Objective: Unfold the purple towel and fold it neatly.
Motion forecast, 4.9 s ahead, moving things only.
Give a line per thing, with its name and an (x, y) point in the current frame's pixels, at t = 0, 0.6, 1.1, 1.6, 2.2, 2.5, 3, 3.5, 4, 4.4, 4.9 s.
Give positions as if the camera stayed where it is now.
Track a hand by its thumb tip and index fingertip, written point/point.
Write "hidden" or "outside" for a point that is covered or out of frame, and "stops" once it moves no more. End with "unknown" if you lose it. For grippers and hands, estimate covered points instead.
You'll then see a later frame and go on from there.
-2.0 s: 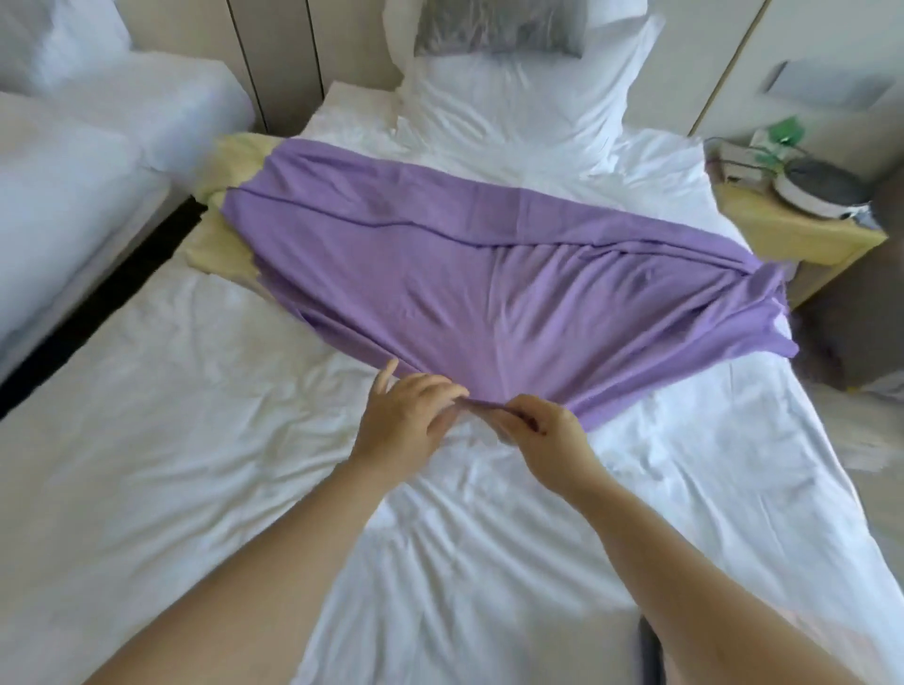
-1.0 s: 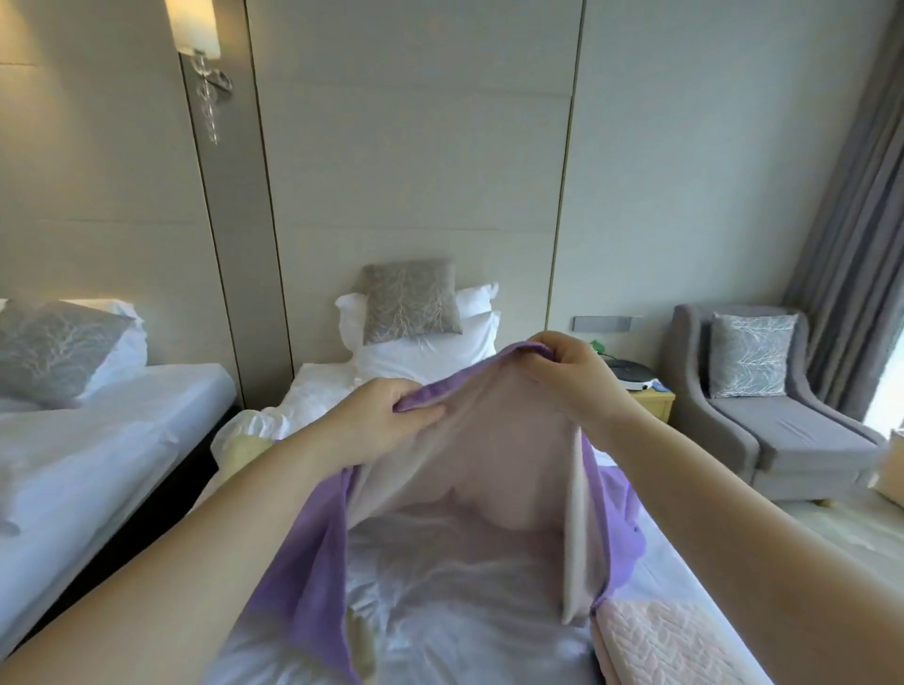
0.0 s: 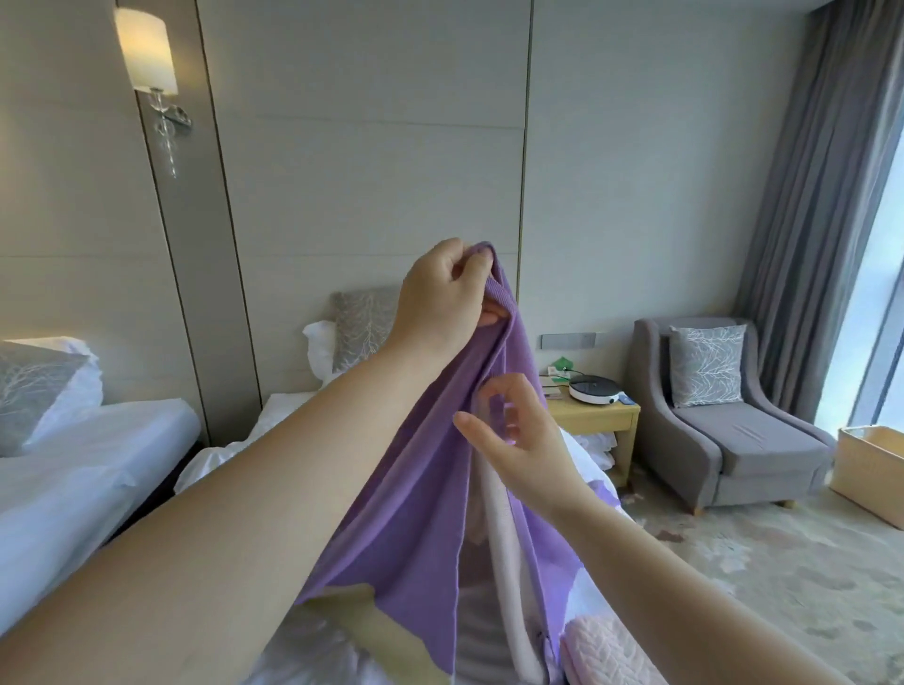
purple towel with yellow border: (438, 501) (458, 475) (520, 528) (529, 478) (470, 498) (515, 537) (493, 515) (491, 519) (510, 560) (509, 569) (492, 558)
left hand: (482, 247)/(482, 277) (408, 198)/(424, 212) (554, 380)/(543, 393) (526, 245)/(522, 252) (329, 356)/(332, 350) (537, 401)/(544, 410) (491, 320)/(501, 327) (441, 386)/(455, 367) (513, 406)/(533, 415) (544, 413)/(540, 399) (508, 397)/(507, 387)
right hand: (460, 416)/(477, 403) (491, 435)/(510, 442) (558, 369)/(550, 373) (560, 461)/(564, 459) (566, 357)/(564, 380) (502, 383)/(504, 405) (549, 486)/(542, 471) (559, 371)/(570, 386) (536, 449)/(542, 432) (535, 421)/(546, 421) (527, 413)/(518, 417)

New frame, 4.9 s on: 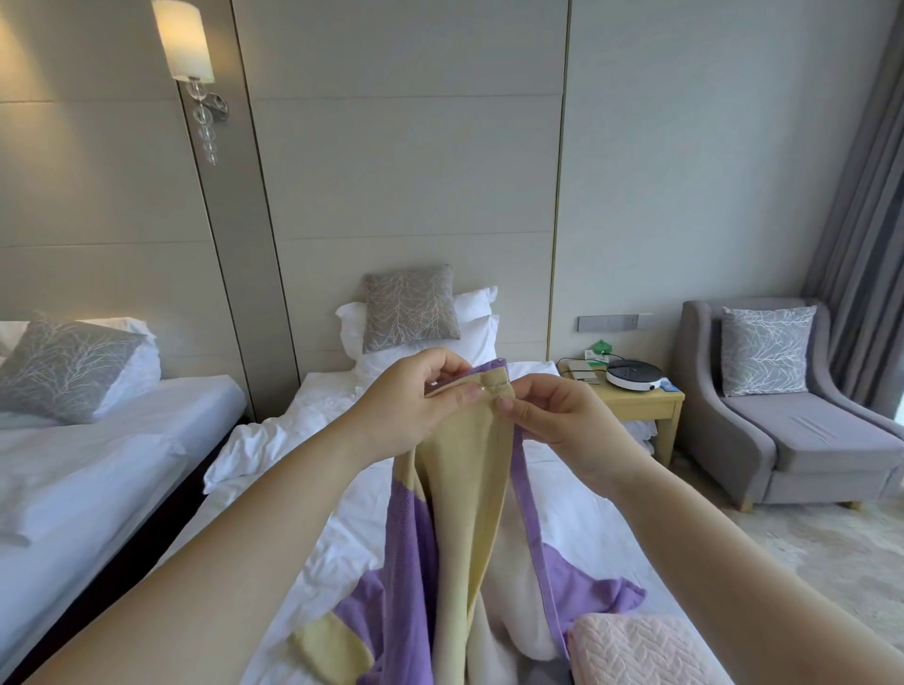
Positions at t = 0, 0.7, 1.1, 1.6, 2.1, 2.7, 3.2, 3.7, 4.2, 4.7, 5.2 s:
purple towel with yellow border: (452, 558) (419, 544) (370, 517) (344, 544) (376, 535) (375, 522) (367, 506) (398, 555) (384, 527) (406, 585) (390, 566)
left hand: (482, 385)/(483, 374) (427, 308)/(428, 304) (320, 281)/(320, 276) (344, 335)/(343, 354) (402, 343)/(398, 340) (378, 291)/(375, 285) (287, 334)/(271, 321) (436, 388)/(386, 409) (393, 294)/(373, 323) (433, 413)/(446, 409) (416, 342)/(396, 367)
right hand: (500, 404)/(493, 407) (437, 461)/(439, 449) (410, 457)/(421, 466) (392, 375)/(384, 383) (442, 455)/(435, 443) (413, 478)/(415, 480) (476, 325)/(462, 338) (432, 393)/(427, 411) (443, 488)/(459, 499) (428, 440)/(426, 438) (461, 500)/(467, 489)

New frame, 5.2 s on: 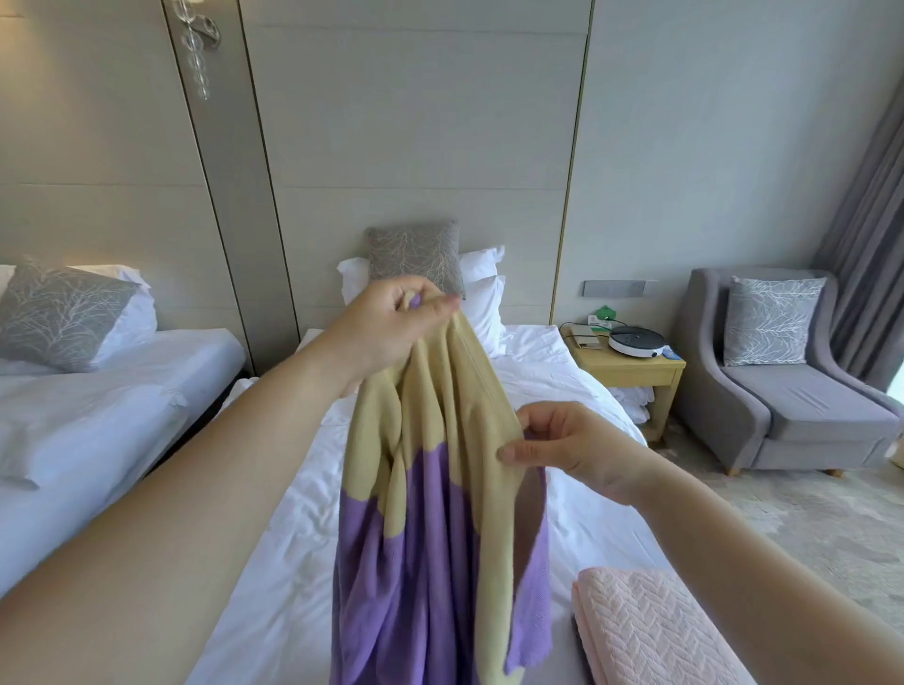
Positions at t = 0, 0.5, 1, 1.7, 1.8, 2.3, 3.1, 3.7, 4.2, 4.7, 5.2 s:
purple towel with yellow border: (431, 523) (415, 507) (411, 527) (429, 531) (433, 538) (457, 561) (459, 570) (459, 558) (458, 550) (458, 553) (418, 515)
left hand: (459, 292)/(435, 319) (372, 232)/(357, 263) (305, 294)/(308, 319) (387, 325)/(379, 347) (408, 333)/(398, 349) (489, 413)/(486, 410) (473, 379)/(461, 414) (474, 349)/(482, 394) (462, 365)/(480, 370) (492, 369)/(491, 354) (382, 308)/(404, 286)
right hand: (501, 459)/(507, 448) (527, 525)/(531, 520) (557, 532)/(574, 536) (530, 434)/(540, 424) (519, 415)/(526, 409) (505, 366)/(499, 365) (494, 380)/(490, 383) (499, 373)/(492, 382) (500, 369)/(496, 377) (485, 363)/(483, 369) (417, 439)/(446, 440)

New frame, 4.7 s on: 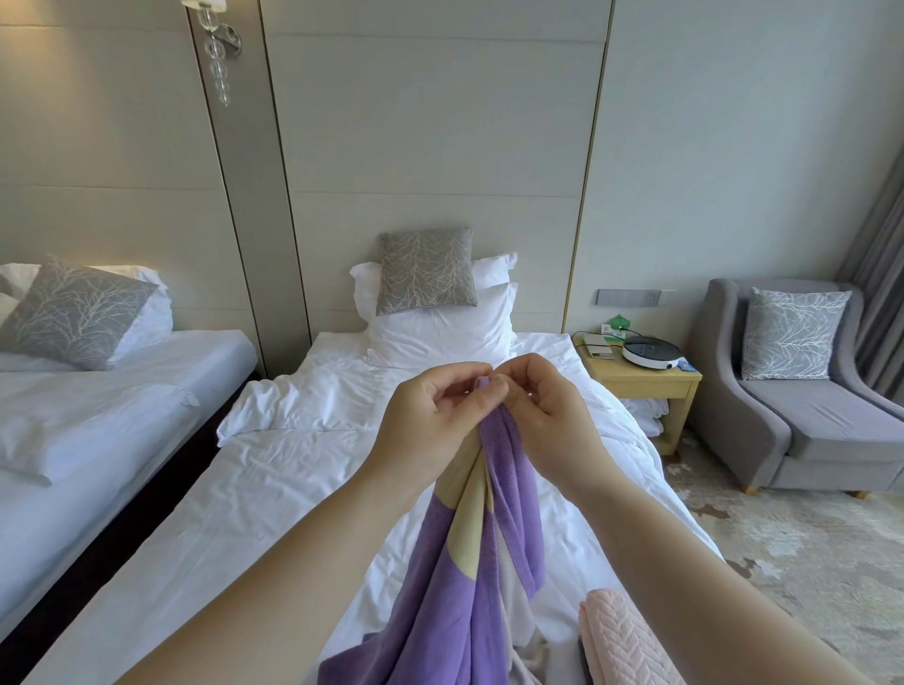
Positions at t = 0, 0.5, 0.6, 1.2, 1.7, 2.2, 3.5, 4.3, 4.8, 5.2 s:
purple towel with yellow border: (459, 579) (417, 538) (400, 525) (372, 530) (384, 555) (395, 544) (430, 460) (439, 368) (422, 500) (412, 565)
left hand: (499, 386)/(498, 370) (387, 320)/(410, 298) (352, 286)/(379, 263) (265, 295)/(271, 263) (245, 320)/(242, 283) (207, 374)/(211, 342) (283, 319)/(282, 300) (312, 300)/(304, 284) (255, 512)/(257, 496) outside/(198, 681)
right hand: (492, 378)/(489, 385) (419, 457)/(449, 459) (407, 476)/(439, 470) (518, 541)/(523, 551) (476, 530)/(506, 535) (573, 461)/(567, 462) (561, 324)/(564, 321) (564, 313)/(565, 309) (577, 534)/(567, 521) outside

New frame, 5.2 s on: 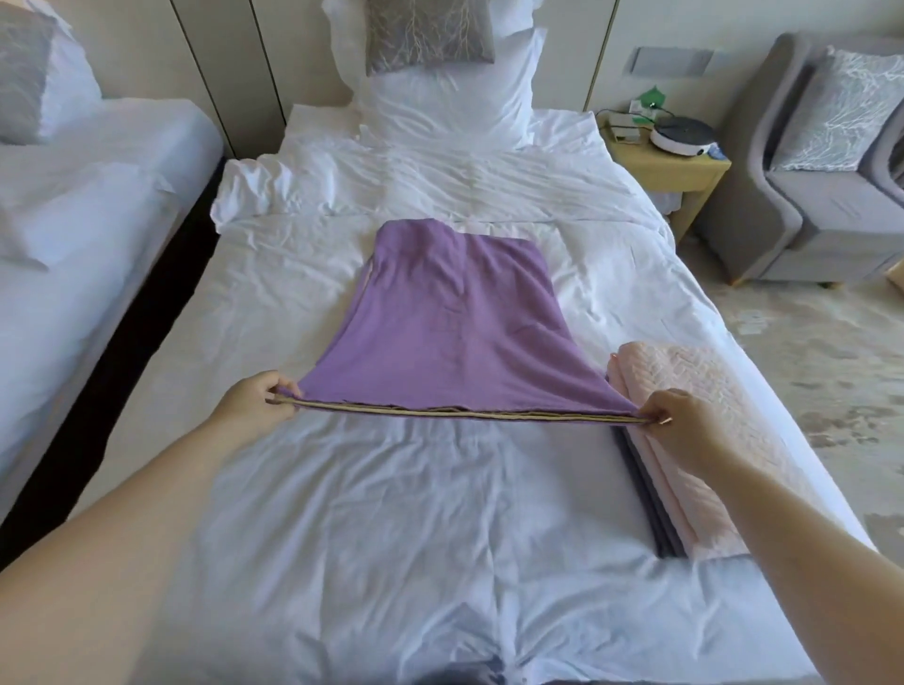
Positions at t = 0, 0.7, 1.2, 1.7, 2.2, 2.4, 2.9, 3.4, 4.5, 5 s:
purple towel with yellow border: (459, 325) (471, 469) (476, 494) (471, 467) (471, 467) (471, 467) (471, 467) (467, 414) (481, 425) (472, 408)
left hand: (292, 413)/(298, 401) outside outside (395, 597)/(391, 557) (416, 492)/(402, 461) (419, 457)/(410, 430) (430, 398)/(419, 376) (403, 303)/(391, 310) (442, 306)/(442, 310) (362, 290)/(355, 289)
right hand: (649, 433)/(647, 429) outside outside (551, 593)/(560, 551) (520, 480)/(538, 450) (496, 455)/(511, 429) (507, 400)/(518, 379) (511, 321)/(519, 299) (551, 332)/(534, 327) (566, 310)/(561, 314)

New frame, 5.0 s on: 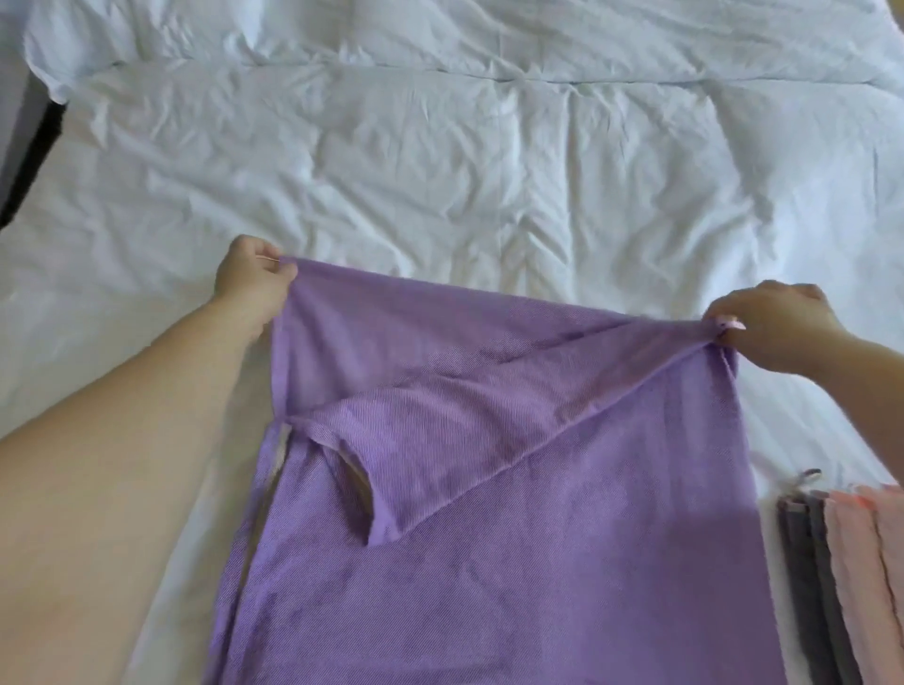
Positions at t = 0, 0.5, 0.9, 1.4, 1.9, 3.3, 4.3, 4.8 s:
purple towel with yellow border: (501, 508) (501, 529) (503, 527) (494, 494) (487, 495) (491, 466) (488, 505) (488, 505)
left hand: (292, 261)/(281, 255) (457, 489)/(420, 444) (366, 501)/(387, 485) (337, 291)/(325, 289) (334, 280)/(330, 281) (293, 238)/(294, 229) (375, 363)/(365, 323) (379, 519)/(369, 468)
right hand: (723, 325)/(709, 334) (667, 365)/(680, 356) (708, 379)/(717, 378) (690, 344)/(716, 342) (681, 360)/(679, 349) (708, 260)/(731, 254) (613, 399)/(649, 357) (591, 552)/(618, 493)

